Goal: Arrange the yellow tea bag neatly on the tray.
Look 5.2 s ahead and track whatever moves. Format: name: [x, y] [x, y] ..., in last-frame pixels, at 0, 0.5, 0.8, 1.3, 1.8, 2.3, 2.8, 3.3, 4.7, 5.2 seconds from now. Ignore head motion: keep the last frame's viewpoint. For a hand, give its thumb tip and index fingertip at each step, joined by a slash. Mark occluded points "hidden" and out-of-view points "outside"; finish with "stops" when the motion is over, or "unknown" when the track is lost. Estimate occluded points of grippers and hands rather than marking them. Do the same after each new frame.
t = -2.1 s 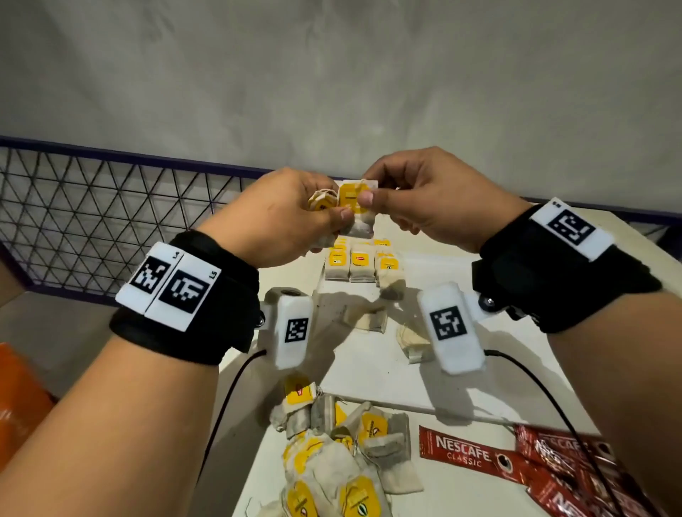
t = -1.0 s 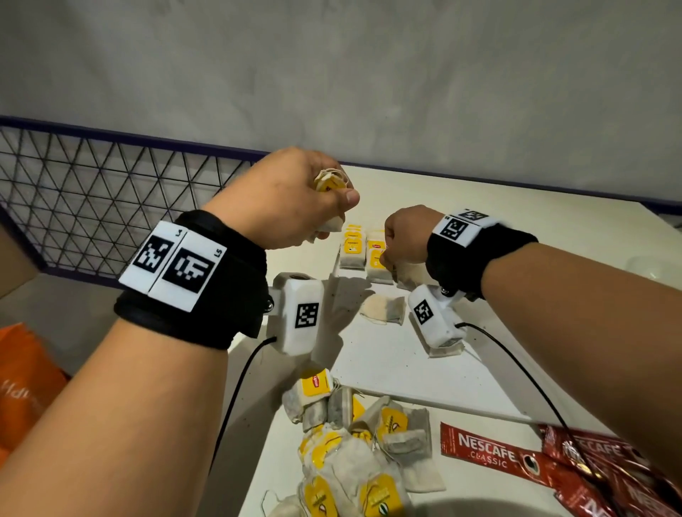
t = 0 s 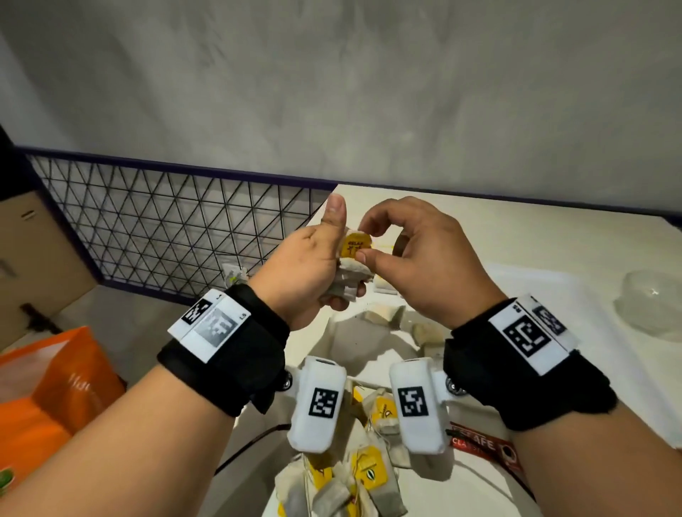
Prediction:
yellow-tagged tea bag marked RELAX: [355, 256] [376, 265] [385, 262] [385, 241] [364, 265] [363, 270] stops
yellow-tagged tea bag: hidden hidden hidden hidden hidden hidden hidden hidden [374, 263] [396, 250]
bunch of yellow-tagged tea bags: [343, 284] [335, 260] [347, 259] [345, 245] hidden hidden hidden hidden [358, 287] [359, 284]
left hand: [340, 191]/[367, 254] [387, 268]/[370, 271] [388, 264]/[374, 279] [379, 254]/[357, 268] [342, 301]/[321, 303] [341, 307]/[323, 305] [335, 304]/[326, 301] [344, 295]/[329, 296] [339, 201]/[390, 251] [391, 256]/[390, 261]
right hand: [358, 251]/[360, 236] [379, 259]/[377, 260] [391, 254]/[390, 258] [378, 226]/[378, 227] [361, 259]/[363, 256] [362, 264]/[367, 261] [357, 269]/[370, 260] [416, 294]/[418, 281] [363, 255]/[369, 243] [384, 235]/[389, 235]

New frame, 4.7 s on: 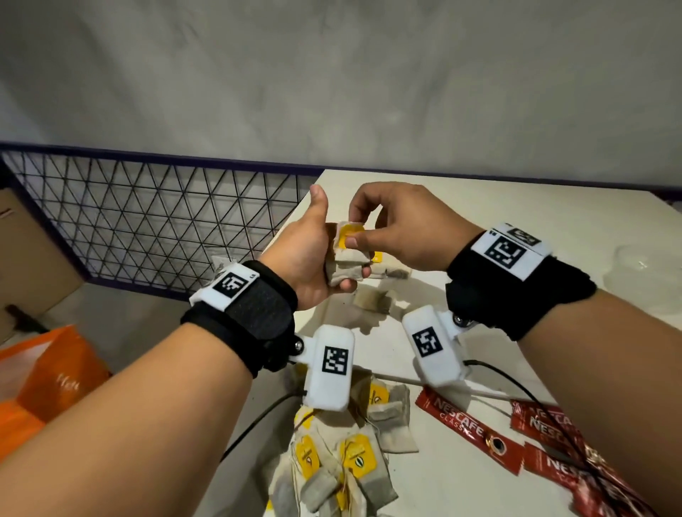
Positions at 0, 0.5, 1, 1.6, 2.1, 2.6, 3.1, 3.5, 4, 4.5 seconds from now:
yellow-tagged tea bag: [351, 243] [375, 227] [405, 254] [399, 263] [398, 265] stops
yellow-tagged tea bag: hidden hidden hidden hidden hidden hidden hidden [310, 250] [333, 253] [338, 252]
bunch of yellow-tagged tea bags: [343, 272] [343, 268] hidden hidden hidden hidden hidden [308, 268] [329, 271] [339, 273]
left hand: [320, 182]/[375, 234] [376, 238]/[375, 244] [347, 267]/[331, 271] [343, 284]/[325, 285] [336, 294]/[325, 291] [323, 288]/[330, 292] [324, 289]/[329, 293] [296, 183]/[332, 230] [299, 193]/[350, 231] [311, 210]/[358, 243]
right hand: [347, 239]/[353, 226] [367, 217]/[373, 216] [397, 245]/[400, 239] [396, 261]/[403, 252] [390, 257]/[401, 246] [372, 268]/[372, 255] [369, 275]/[371, 257] [329, 219]/[333, 220] [335, 244]/[337, 231] [336, 230]/[336, 229]

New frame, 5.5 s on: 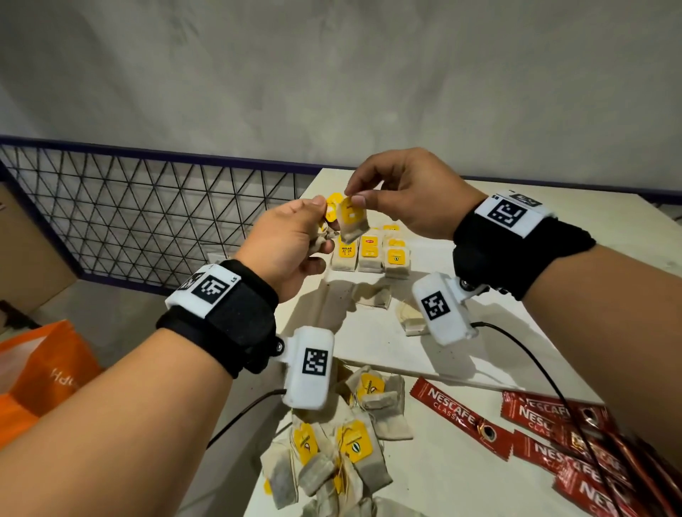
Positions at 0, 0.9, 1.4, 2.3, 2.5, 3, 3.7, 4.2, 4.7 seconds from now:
yellow-tagged tea bag: [353, 219] [369, 223] [367, 231] [367, 236] [368, 232] [370, 235] [380, 242] [388, 238] [399, 242]
bunch of yellow-tagged tea bags: [324, 232] [316, 236] [303, 215] [319, 219] [315, 225] hidden hidden [318, 246] [313, 242]
left hand: [323, 197]/[331, 210] [322, 194]/[325, 214] [324, 211]/[332, 204] [342, 217]/[335, 219] [335, 216]/[332, 221] [360, 238]/[356, 228] [339, 233]/[334, 252] [344, 251]/[340, 245] [342, 202]/[334, 212]
right hand: [349, 196]/[345, 192] [361, 204]/[355, 214] [359, 215]/[343, 206] [362, 222]/[343, 198] [365, 219]/[346, 207] [370, 222]/[354, 217] [375, 232]/[358, 228] [382, 225]/[368, 225] [394, 233]/[383, 229]

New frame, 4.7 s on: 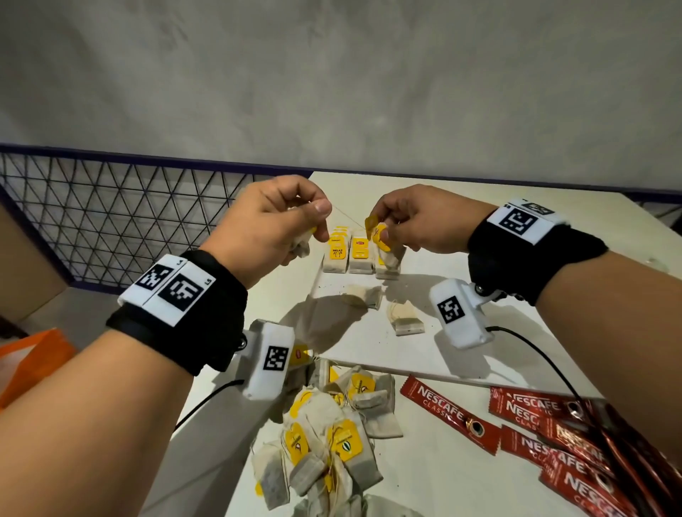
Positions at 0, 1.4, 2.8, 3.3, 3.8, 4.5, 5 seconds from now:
yellow-tagged tea bag: [387, 243] [379, 233] [357, 260] [359, 265] stops
yellow-tagged tea bag: hidden hidden hidden hidden hidden [280, 251] [309, 236]
bunch of yellow-tagged tea bags: [302, 244] [326, 217] [297, 240] [298, 236] [299, 237] hidden hidden
left hand: [329, 204]/[322, 215] [334, 208]/[330, 234] [304, 225]/[298, 247] [303, 220]/[299, 241] [305, 223]/[301, 243] [280, 198]/[307, 227] [293, 176]/[330, 222]
right hand: [382, 234]/[371, 231] [373, 219]/[369, 225] [356, 252]/[355, 251] [364, 260]/[368, 263] [365, 258]/[376, 256] [337, 226]/[338, 226] [311, 233]/[320, 237]

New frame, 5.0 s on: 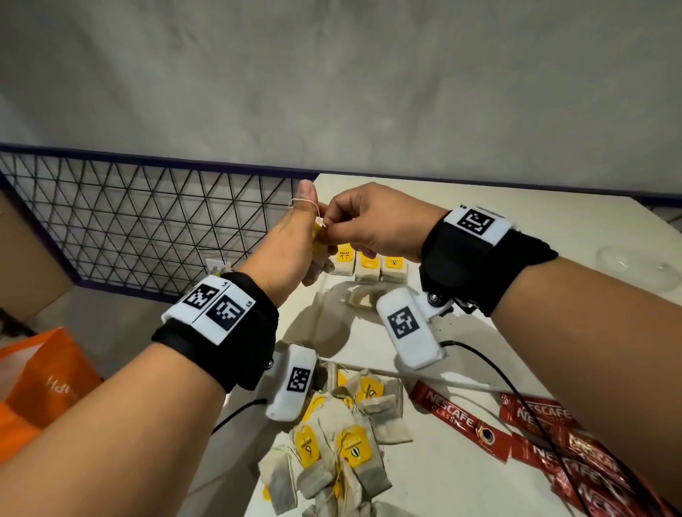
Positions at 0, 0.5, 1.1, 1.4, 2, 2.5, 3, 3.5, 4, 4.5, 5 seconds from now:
yellow-tagged tea bag: [319, 239] [326, 224] [346, 219] [347, 240] [341, 253] [338, 268] stops
yellow-tagged tea bag marked TEA: hidden hidden [284, 290] [289, 264] hidden hidden hidden [287, 243] [360, 244] [389, 246] [412, 252]
left hand: [303, 178]/[339, 225] [308, 204]/[325, 232] [305, 265]/[304, 270] [323, 227]/[323, 232] [324, 245]/[311, 251] [312, 240]/[300, 250] [316, 238]/[303, 250] [294, 248]/[305, 220] [359, 261]/[357, 219] [381, 259]/[372, 244] [411, 266]/[401, 255]
right hand: [320, 235]/[329, 240] [338, 219]/[332, 208] [355, 217]/[346, 198] [355, 238]/[339, 217] [339, 239]/[338, 239] [338, 255]/[338, 255] [345, 259]/[351, 255] [329, 215]/[342, 220] [354, 236]/[364, 242] [390, 233]/[397, 252] [401, 254]/[404, 256]

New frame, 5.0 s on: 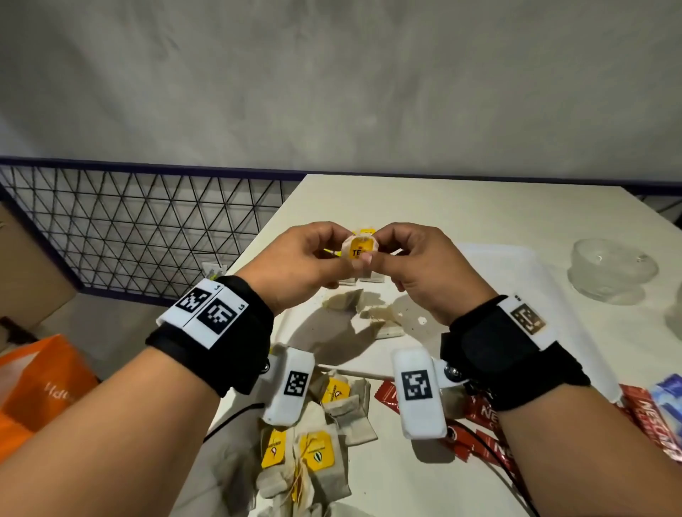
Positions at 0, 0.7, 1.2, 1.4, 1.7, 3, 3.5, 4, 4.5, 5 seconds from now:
yellow-tagged tea bag marked TEA: [360, 253] [373, 251] [365, 271] [368, 270] [367, 272] [367, 279] stops
yellow-tagged tea bag: [343, 302] [343, 302] [343, 302] [343, 302] [343, 302] [346, 307] [347, 257] [383, 258] [419, 261] [377, 254]
yellow-tagged tea bag: [384, 322] [384, 322] [384, 322] [384, 322] [384, 322] [384, 322] [384, 322] [384, 322] [385, 319] [320, 265]
left hand: [369, 266]/[363, 256] [330, 266]/[313, 279] [297, 301]/[275, 314] [296, 303]/[275, 316] [296, 302]/[277, 314] [343, 300]/[328, 301] [349, 241]/[347, 251] [355, 249]/[360, 256] [381, 304]/[374, 302] [314, 262]/[328, 257]
right hand: [362, 255]/[366, 256] [370, 235]/[376, 237] [371, 263]/[370, 260] [374, 262]/[373, 261] [370, 261]/[374, 258] [371, 289]/[384, 282] [347, 257]/[354, 257] [381, 256]/[385, 257] [417, 254]/[421, 259] [380, 250]/[373, 243]

